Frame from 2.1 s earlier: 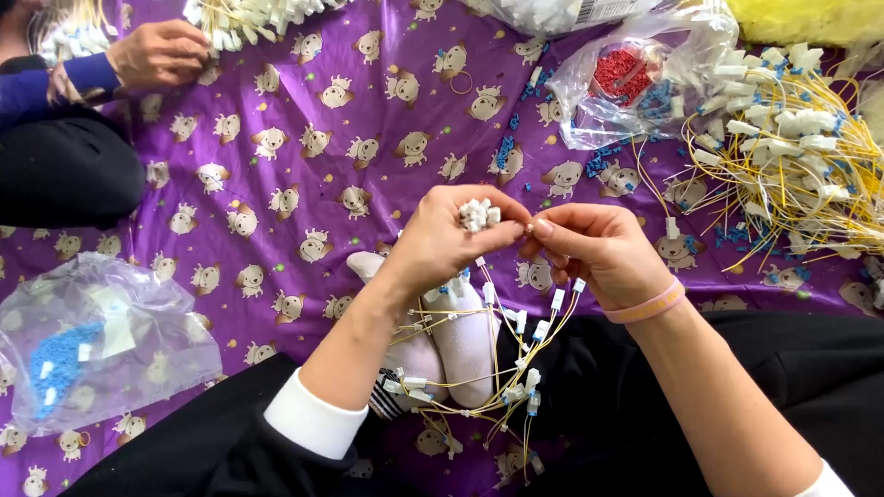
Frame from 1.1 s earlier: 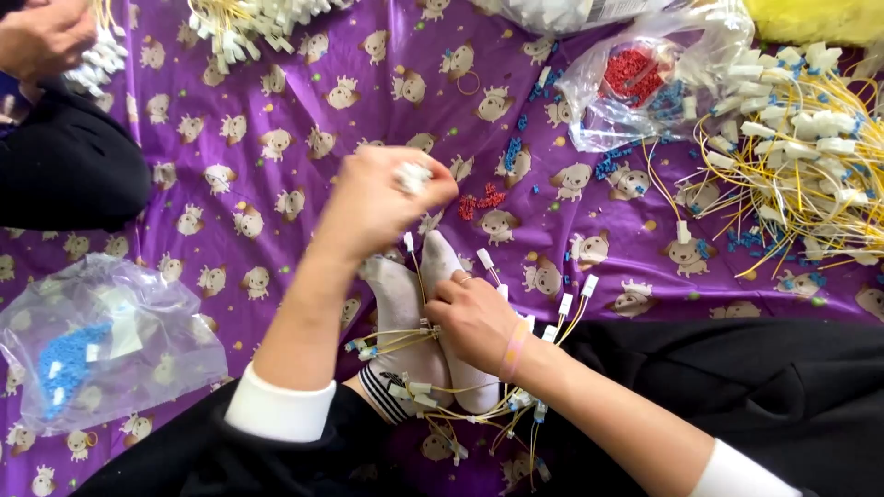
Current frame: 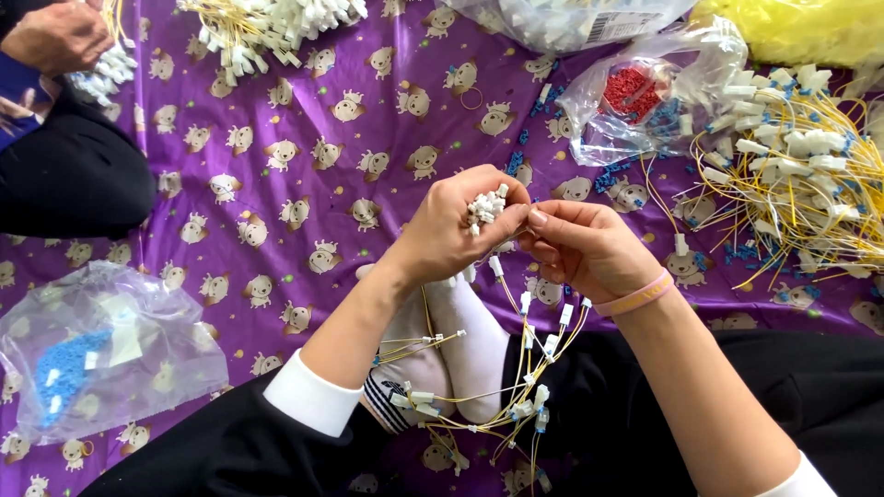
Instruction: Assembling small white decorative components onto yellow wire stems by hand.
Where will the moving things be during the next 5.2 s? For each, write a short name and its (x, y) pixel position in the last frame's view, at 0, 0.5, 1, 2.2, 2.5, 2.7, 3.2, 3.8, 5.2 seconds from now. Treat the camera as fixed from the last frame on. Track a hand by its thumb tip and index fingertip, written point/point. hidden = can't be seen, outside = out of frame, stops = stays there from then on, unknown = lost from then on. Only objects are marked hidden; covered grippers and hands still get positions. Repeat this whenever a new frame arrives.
large bundle of yellow wires with white connectors: (472, 232) (463, 230) (468, 238) (337, 241) (334, 254) stops
yellow wire with white connector: (506, 283) (504, 247) (508, 253) hidden hidden hidden hidden hidden hidden
yellow wire with white connector: (418, 347) (418, 347) (418, 347) (393, 324) (395, 305) (467, 305) (499, 269) (511, 272) (519, 253)
left hand: (522, 212)/(529, 209) (520, 221)/(526, 211) (519, 227)/(526, 221) (366, 223)/(338, 186) (448, 202)/(449, 200) (486, 190)/(482, 190) (489, 188)/(488, 192) (528, 222)/(528, 223) (519, 235)/(529, 231)
right hand: (535, 218)/(524, 219) (535, 218)/(527, 199) (529, 216)/(520, 227) (441, 321)/(450, 317) (449, 317)/(453, 320) (503, 322)/(479, 313) (532, 248)/(526, 247) (542, 219)/(529, 223) (536, 227)/(530, 237)

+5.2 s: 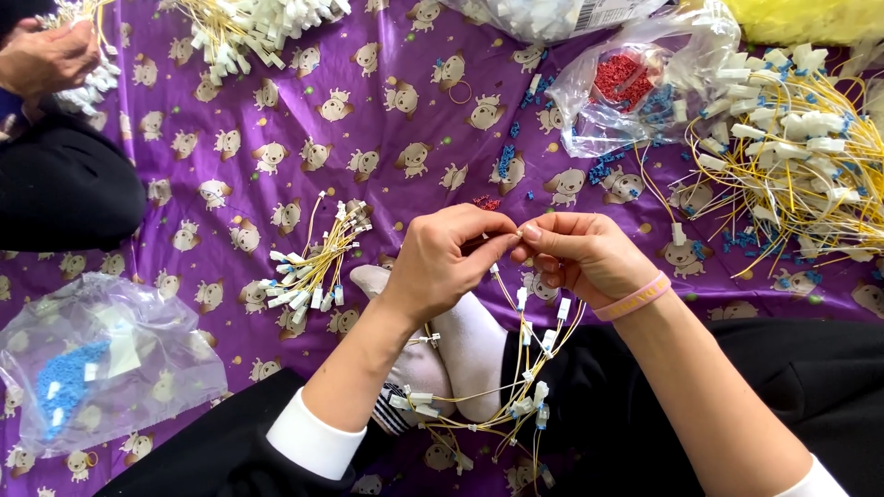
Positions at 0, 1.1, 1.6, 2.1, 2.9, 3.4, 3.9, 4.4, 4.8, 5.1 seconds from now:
yellow wire with white connector: (506, 265) (407, 332) (440, 195) (452, 194) (460, 196) (468, 234) (460, 250) (452, 252) (434, 246) hidden
yellow wire with white connector: hidden hidden (468, 339) (473, 291) (480, 284) (506, 257) (508, 256) (509, 251) (485, 232) hidden
left hand: (508, 238)/(519, 234) (422, 332)/(420, 336) (466, 202)/(462, 202) (477, 192)/(487, 189) (500, 196)/(487, 196) (526, 231)/(529, 225) (507, 244)/(519, 237) (508, 247)/(521, 238) (472, 229)/(480, 242) (407, 251)/(393, 254)
right hand: (527, 227)/(521, 238) (459, 314)/(450, 295) (498, 293)/(495, 297) (515, 258)/(505, 247) (522, 227)/(517, 230) (533, 224)/(516, 225) (527, 240)/(523, 221) (524, 237)/(519, 240) (511, 240)/(503, 233) (508, 244)/(499, 237)

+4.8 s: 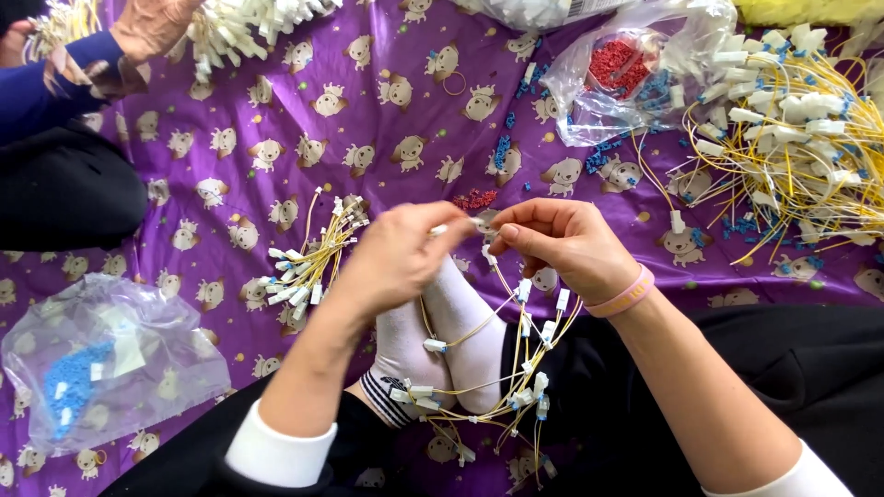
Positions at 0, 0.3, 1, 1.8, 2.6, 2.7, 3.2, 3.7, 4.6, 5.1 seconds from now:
small bundle of yellow wires with white connectors: hidden (381, 234) (376, 219) (440, 186) (462, 249) (462, 250) (454, 244) (464, 262) (406, 190) (446, 195)
yellow wire with white connector: (427, 318) (427, 318) (424, 262) (447, 296) (509, 287) (509, 287) (499, 246) (469, 233) hidden hidden
yellow wire with white connector: (479, 326) (479, 326) (479, 326) (479, 326) (479, 326) (479, 326) (479, 326) (479, 326) (479, 330) (487, 300)
left hand: (463, 222)/(472, 235) (401, 245)/(387, 248) (422, 214)/(409, 227) (468, 187)/(467, 193) (496, 246)/(501, 237) (496, 250)/(500, 238) (496, 250)/(503, 245) (499, 246)/(510, 246) (431, 167)/(433, 180) (478, 189)/(471, 187)
right hand: (503, 232)/(495, 225) (501, 236)/(492, 229) (442, 298)/(437, 289) (475, 285)/(474, 277) (510, 230)/(496, 235) (515, 232)/(499, 234) (514, 240)/(513, 212) (511, 236)/(505, 248) (519, 308)/(523, 301) (513, 266)/(506, 253)

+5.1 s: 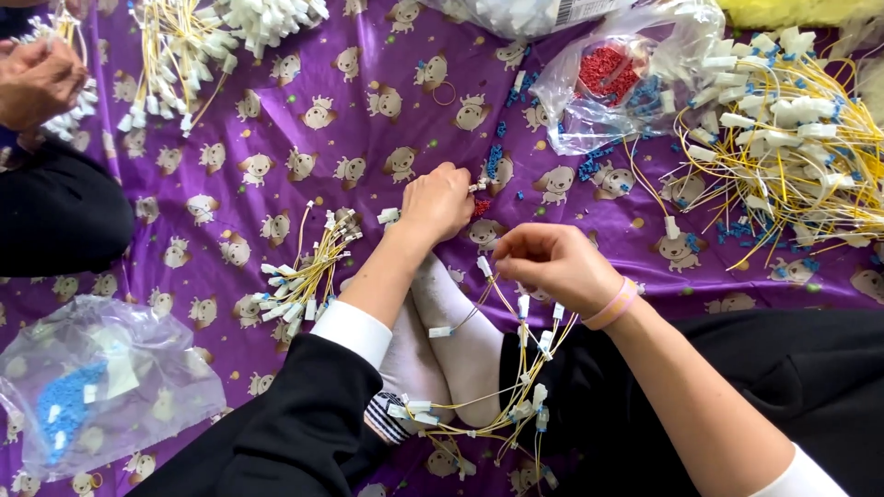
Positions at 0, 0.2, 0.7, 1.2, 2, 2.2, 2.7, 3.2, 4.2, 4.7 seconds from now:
small bundle of yellow wires with white connectors: (435, 202) (451, 199) (447, 239) (451, 250) (441, 255) (433, 254) (392, 228) (428, 195) (450, 239) (440, 241)
yellow wire with white connector: (475, 306) (474, 287) (491, 254) (488, 256) (488, 259) (469, 280) hidden hidden hidden hidden
yellow wire with white connector: hidden hidden (467, 390) (467, 390) (467, 390) (467, 390) (468, 390) (459, 365) (485, 264) (477, 261)
left hand: (466, 195)/(460, 193) (475, 208)/(474, 214) (503, 240)/(501, 229) (483, 245)/(491, 240) (489, 255)/(496, 245) (485, 268)/(490, 244) (420, 209)/(431, 244) (459, 191)/(458, 186) (492, 235)/(492, 228) (483, 254)/(483, 245)
right hand: (501, 271)/(494, 259) (505, 235)/(498, 235) (506, 235)/(496, 237) (504, 238)/(503, 242) (500, 242)/(498, 249) (486, 261)/(484, 258) (510, 378)/(511, 350) (511, 350)/(510, 348) (498, 225)/(490, 226) (498, 254)/(499, 200)

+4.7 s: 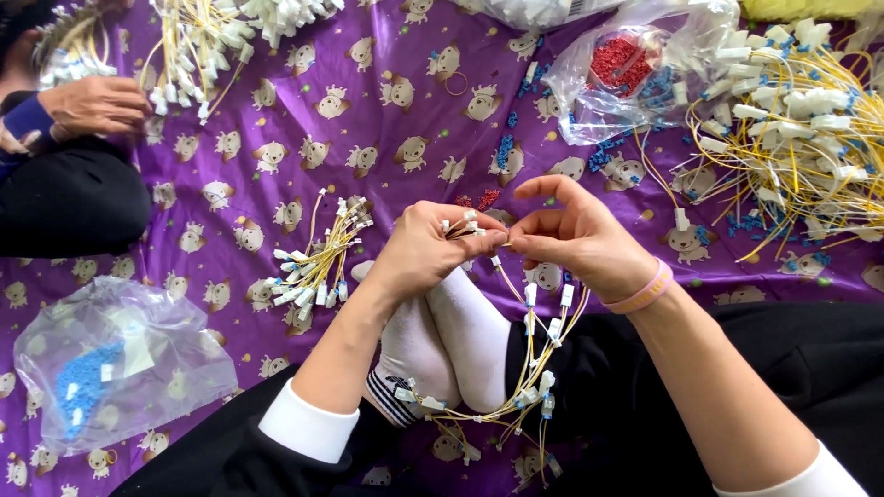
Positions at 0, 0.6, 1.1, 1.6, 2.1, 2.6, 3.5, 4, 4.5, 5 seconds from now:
small bundle of yellow wires with white connectors: (457, 229) (470, 260) (461, 254) (447, 241) (446, 245) (458, 235) (441, 183) (471, 182) (451, 204) (443, 195)
yellow wire with white connector: (515, 290) (515, 290) (515, 290) (515, 290) (515, 290) (513, 274) (522, 192) (476, 223) (492, 208) (497, 203)
left hand: (500, 243)/(500, 234) (492, 237)/(499, 236) (503, 243)/(514, 234) (502, 253)/(506, 231) (490, 254)/(502, 240) (479, 240)/(487, 237) (464, 188)/(470, 173) (480, 193)/(473, 185) (490, 210)/(490, 208) (493, 198)/(496, 190)
right hand: (515, 243)/(517, 190) (512, 236)/(507, 241) (517, 235)/(509, 241) (514, 235)/(505, 239) (508, 240)/(503, 246) (528, 275)/(527, 274) (573, 210)/(563, 190) (516, 192)/(506, 201) (528, 195)/(512, 207) (533, 195)/(515, 200)

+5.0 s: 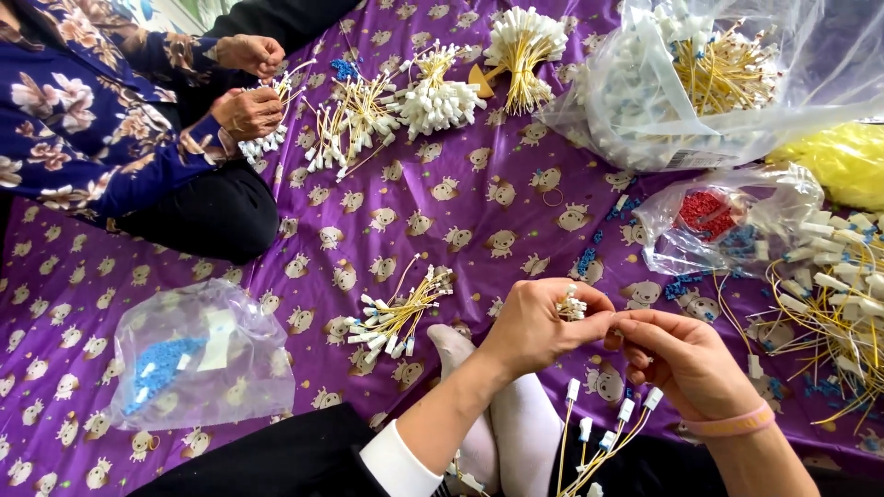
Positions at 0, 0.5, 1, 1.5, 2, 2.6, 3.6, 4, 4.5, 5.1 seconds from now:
small bundle of yellow wires with white connectors: (566, 306) (566, 340) (562, 349) (586, 330) (538, 315) (563, 332) (539, 285) (524, 282) (617, 365) (515, 331)
yellow wire with white connector: (608, 324) (599, 341) (609, 340) (626, 340) hidden hidden hidden hidden hidden hidden
yellow wire with white connector: hidden hidden hidden hidden (647, 429) (632, 445) (644, 429) (648, 406) (655, 370) (559, 371)
left hand: (612, 321)/(614, 315) (579, 345)/(594, 335) (604, 344)/(611, 341) (621, 353)/(625, 337) (564, 303)/(565, 319) (581, 310)/(588, 310) (564, 291)/(566, 287) (559, 297)/(552, 289) (629, 408)/(632, 403) (556, 331)/(561, 326)
right hand: (632, 324)/(613, 324) (612, 340)/(596, 346) (609, 339)/(597, 345) (618, 339)/(611, 343) (646, 381)/(650, 384) (637, 416)/(652, 408) (687, 417)/(679, 410) (636, 388)/(621, 390) (673, 341)/(654, 336) (564, 415)/(552, 412)

